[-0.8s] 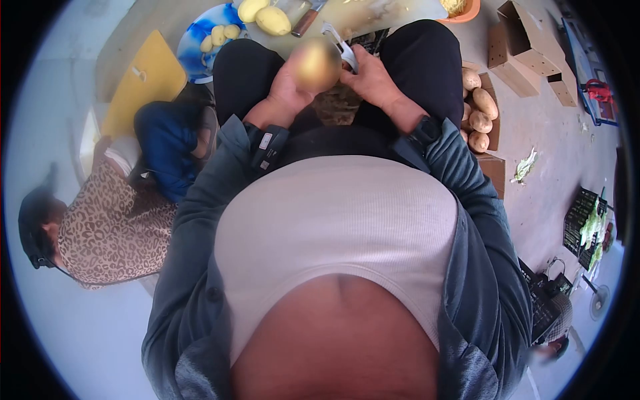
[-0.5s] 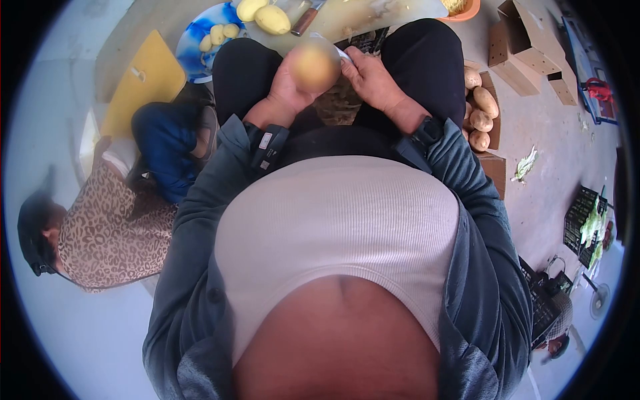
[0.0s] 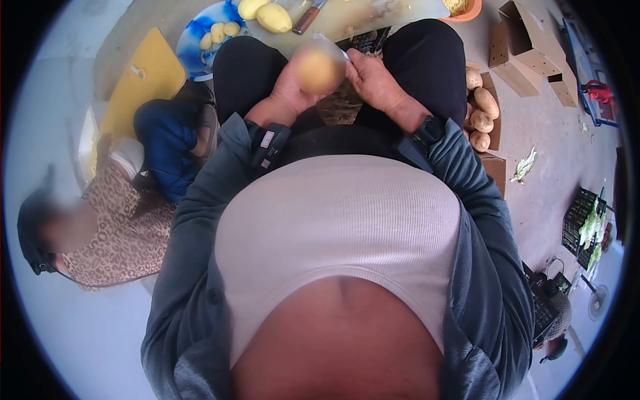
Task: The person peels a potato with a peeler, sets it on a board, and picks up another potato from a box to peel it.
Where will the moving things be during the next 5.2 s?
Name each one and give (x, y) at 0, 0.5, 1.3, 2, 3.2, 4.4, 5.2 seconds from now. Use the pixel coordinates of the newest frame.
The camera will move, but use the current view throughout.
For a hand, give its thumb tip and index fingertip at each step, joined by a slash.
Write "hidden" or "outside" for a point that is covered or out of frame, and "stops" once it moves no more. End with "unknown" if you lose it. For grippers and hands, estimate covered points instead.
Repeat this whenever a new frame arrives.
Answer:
partly peeled potato: (317, 71) (308, 62) (299, 46) (302, 59) (318, 54) (304, 54) (308, 50)
metal vegetable peeler: (339, 52) (324, 63) (327, 43) (312, 53) (342, 38) (339, 31) (346, 27)
left hand: (305, 46)/(330, 55) (294, 41)/(312, 46) (277, 35)/(302, 32) (285, 41)/(306, 43) (307, 34)/(323, 35) (288, 32)/(315, 39) (290, 27)/(317, 34)
right hand: (341, 64)/(350, 66) (328, 72)/(336, 70) (332, 64)/(334, 64) (323, 67)/(334, 64) (326, 61)/(340, 56) (342, 46)/(350, 46) (349, 44)/(356, 45)

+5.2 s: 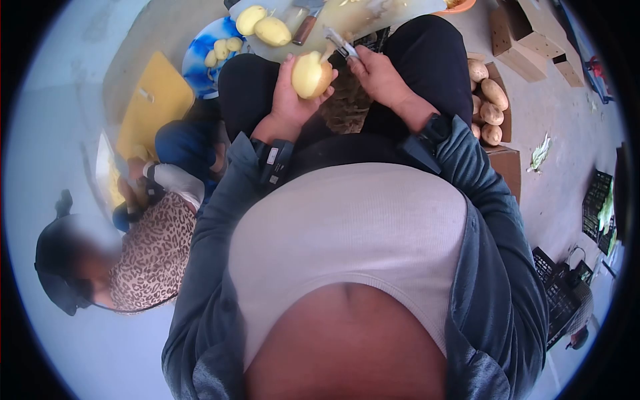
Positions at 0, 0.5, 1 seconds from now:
metal vegetable peeler: (344, 46) (354, 34) (313, 78)
right hand: (349, 63)/(356, 62) (361, 58)/(364, 52) (332, 89)/(339, 81)

